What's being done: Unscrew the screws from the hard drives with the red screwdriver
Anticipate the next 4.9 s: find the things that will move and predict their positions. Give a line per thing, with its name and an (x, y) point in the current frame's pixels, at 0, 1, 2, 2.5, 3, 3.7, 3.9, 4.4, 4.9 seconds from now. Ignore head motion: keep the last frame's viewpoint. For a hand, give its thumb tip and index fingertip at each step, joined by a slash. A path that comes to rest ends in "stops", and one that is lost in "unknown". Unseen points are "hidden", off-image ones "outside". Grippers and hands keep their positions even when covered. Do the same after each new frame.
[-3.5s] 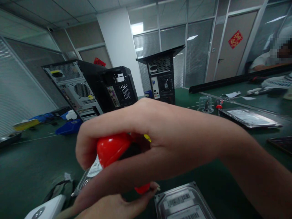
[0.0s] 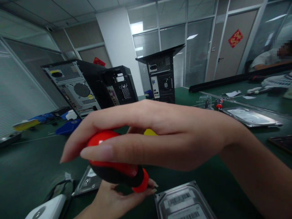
red and black screwdriver: hidden (130, 161) (129, 162) (129, 157) (129, 163) (128, 163) (127, 162) (142, 153) (142, 149)

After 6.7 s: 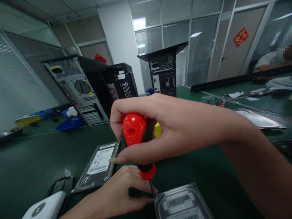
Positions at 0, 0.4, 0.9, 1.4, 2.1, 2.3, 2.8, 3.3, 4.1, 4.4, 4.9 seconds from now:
red and black screwdriver: (142, 153) (142, 158) hidden hidden (135, 172) (138, 171) (136, 166) (136, 170) (137, 168) (138, 168) hidden
left hand: (152, 204)/(163, 202) (150, 204)/(161, 200) (153, 198)/(153, 196) (159, 200)/(157, 196) (147, 200)/(153, 192) (147, 199)/(151, 194) (155, 203)/(155, 195) stops
right hand: (118, 162)/(124, 144) (113, 175)/(120, 153) unknown

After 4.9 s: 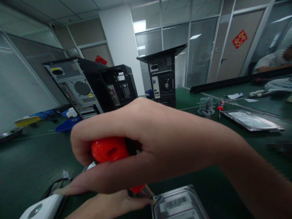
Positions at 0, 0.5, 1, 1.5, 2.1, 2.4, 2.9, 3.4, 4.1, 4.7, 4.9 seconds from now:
red and black screwdriver: (126, 169) (125, 170) (119, 173) (120, 171) (131, 166) (128, 169) stops
left hand: (150, 203)/(152, 198) (150, 204)/(152, 196) (153, 197)/(156, 185) (150, 205)/(154, 198) (153, 203)/(156, 200) (152, 203)/(155, 199) (150, 203)/(153, 201) (149, 203)/(151, 200) (150, 203)/(153, 200) (142, 206)/(152, 197) (145, 205)/(153, 199)

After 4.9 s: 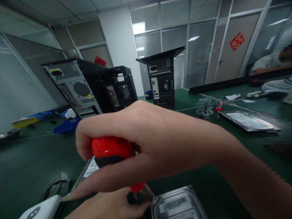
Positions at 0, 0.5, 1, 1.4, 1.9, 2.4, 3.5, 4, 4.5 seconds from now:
left hand: (144, 206)/(152, 200) (148, 204)/(150, 198) (145, 205)/(150, 199) (144, 206)/(150, 200) (143, 206)/(151, 198) (150, 206)/(152, 199) (144, 206)/(150, 197) (146, 202)/(151, 196) (147, 203)/(152, 197)

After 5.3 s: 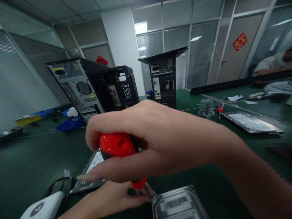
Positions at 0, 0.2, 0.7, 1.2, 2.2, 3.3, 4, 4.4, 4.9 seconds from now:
red and black screwdriver: (130, 165) (130, 163) (127, 166) (125, 167) (127, 166) (126, 165) (127, 162) (137, 148) (153, 130)
left hand: (148, 202)/(153, 197) (149, 201)/(154, 195) (148, 201)/(154, 195) (145, 205)/(153, 195) (147, 205)/(155, 198) (150, 205)/(153, 198) (143, 207)/(153, 197) outside/(148, 205) outside
right hand: (90, 182)/(97, 163) (87, 181)/(95, 157) (87, 177)/(79, 161) (90, 171)/(72, 150) (89, 173)/(84, 151) (87, 175)/(84, 155) (93, 170)/(90, 153) (108, 151)/(111, 135) (135, 121)/(130, 108)

